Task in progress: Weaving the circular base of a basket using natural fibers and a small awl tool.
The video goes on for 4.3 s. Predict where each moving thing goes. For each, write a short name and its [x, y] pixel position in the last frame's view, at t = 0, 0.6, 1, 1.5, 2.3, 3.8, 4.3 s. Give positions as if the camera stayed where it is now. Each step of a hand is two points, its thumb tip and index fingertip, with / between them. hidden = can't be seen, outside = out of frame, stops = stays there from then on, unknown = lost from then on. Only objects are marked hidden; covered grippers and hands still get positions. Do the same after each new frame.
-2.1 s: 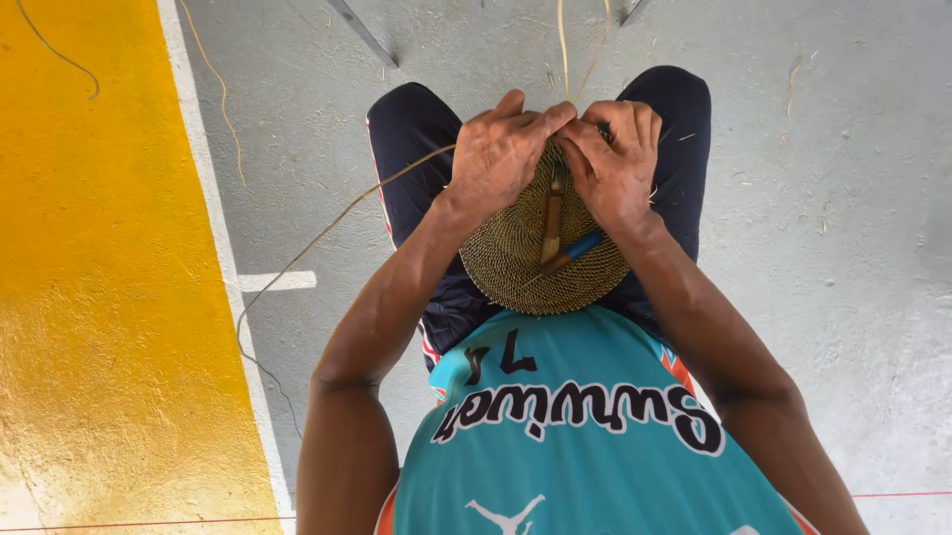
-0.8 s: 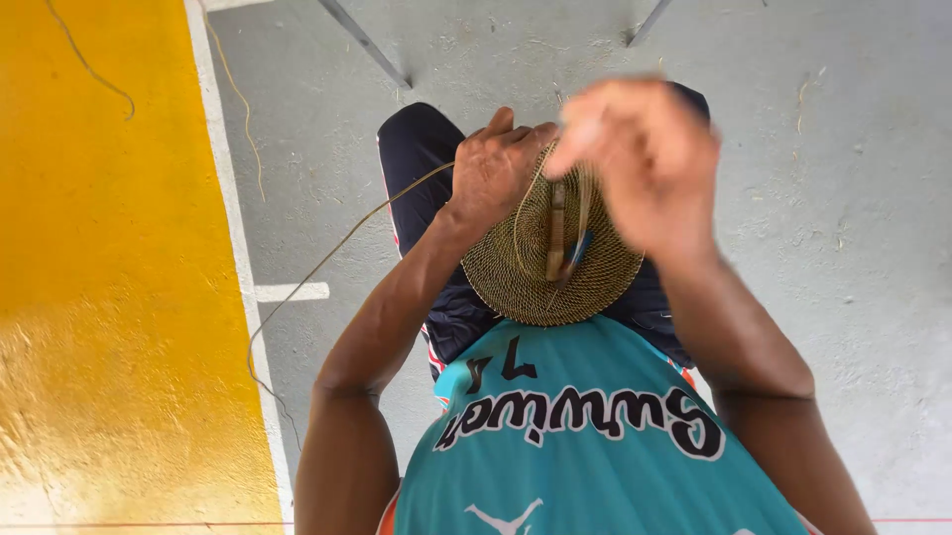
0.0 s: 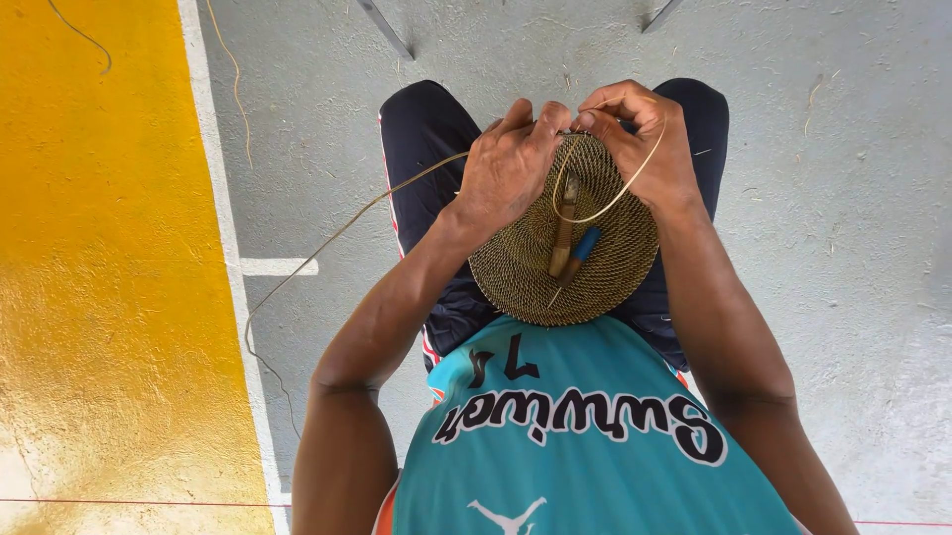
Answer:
pale flat weaving strip: [598, 215] [610, 135] [616, 52] [563, 29] [541, 264] [604, 189] [609, 185]
right hand: [583, 115]/[586, 108] [570, 155]/[574, 140] [586, 100]/[586, 99] [563, 142]/[569, 133] [450, 436]/[446, 437] [581, 122]/[583, 125] [581, 122]/[583, 129]

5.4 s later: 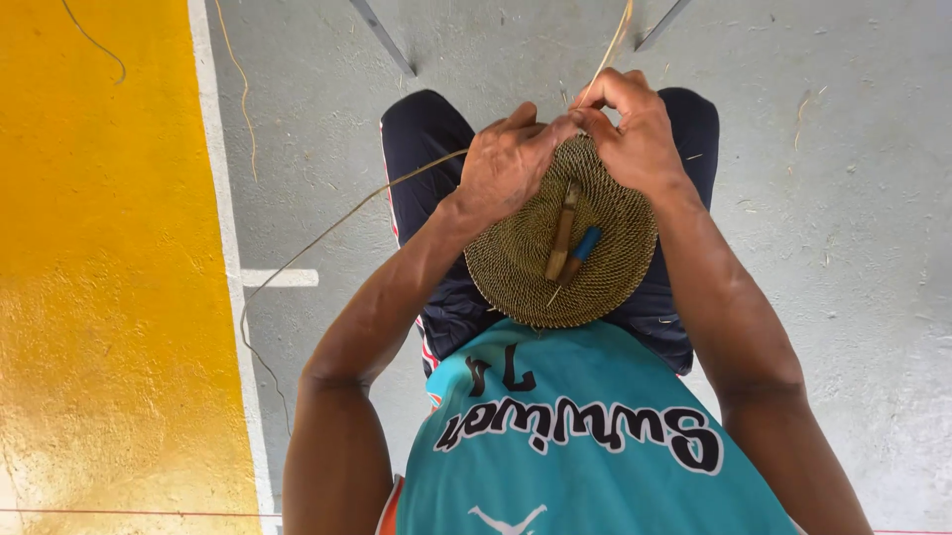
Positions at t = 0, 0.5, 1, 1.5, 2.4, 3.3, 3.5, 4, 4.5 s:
pale flat weaving strip: [610, 51] [549, 26] [547, 22] [535, 34] [597, 249] [619, 197] [620, 196] [618, 196] [616, 176]
long brown fiber strand: [318, 238] [327, 238] [332, 228] [333, 239] [330, 214] [331, 231] stops
left hand: [552, 139]/[564, 121] [552, 134]/[568, 116] [543, 125]/[560, 112] [549, 131]/[565, 113] [548, 130]/[574, 91] [565, 147]/[568, 130] [565, 147]/[568, 130] [563, 145]/[570, 130] [570, 148]/[564, 130]
right hand: [573, 112]/[580, 106] [562, 149]/[568, 134] [534, 207]/[539, 204] [568, 141]/[565, 136] [646, 113]/[638, 91] [593, 113]/[595, 115] [594, 113]/[593, 118] [593, 114]/[592, 117] [583, 131]/[591, 134]

